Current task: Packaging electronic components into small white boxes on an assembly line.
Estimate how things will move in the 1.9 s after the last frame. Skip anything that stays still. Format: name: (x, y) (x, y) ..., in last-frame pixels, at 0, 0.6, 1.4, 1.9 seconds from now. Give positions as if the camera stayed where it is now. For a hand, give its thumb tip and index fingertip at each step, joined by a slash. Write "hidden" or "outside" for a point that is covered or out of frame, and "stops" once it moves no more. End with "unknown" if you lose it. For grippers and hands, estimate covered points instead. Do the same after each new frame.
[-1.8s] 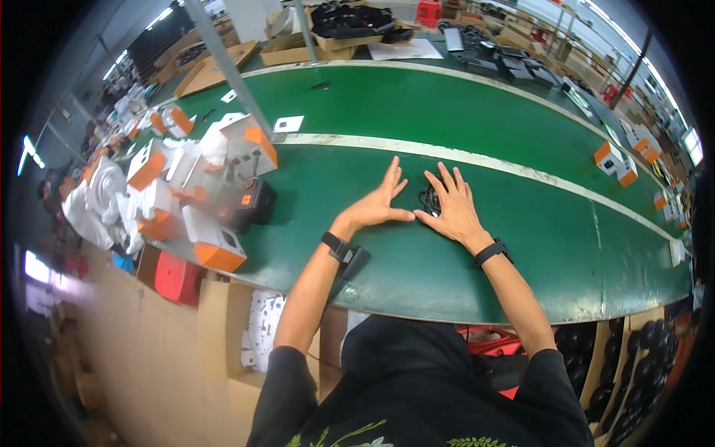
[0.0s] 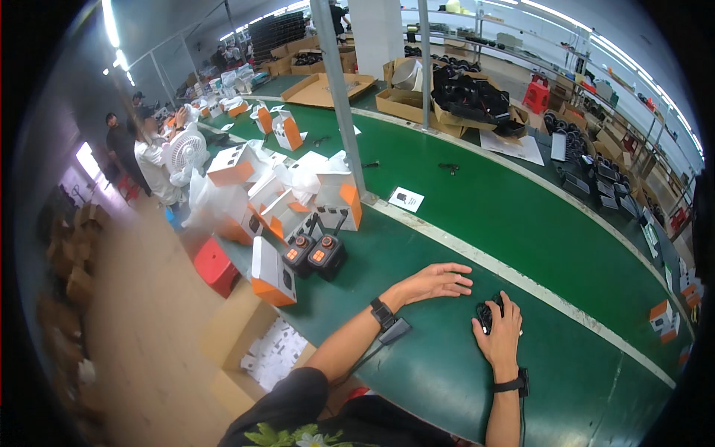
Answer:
small white printed leaflet: (406, 199) (406, 199) (430, 209) (428, 209)
left hand: (461, 276)/(472, 272) (461, 281)/(471, 276) (432, 215)/(417, 197) (425, 214)/(414, 199)

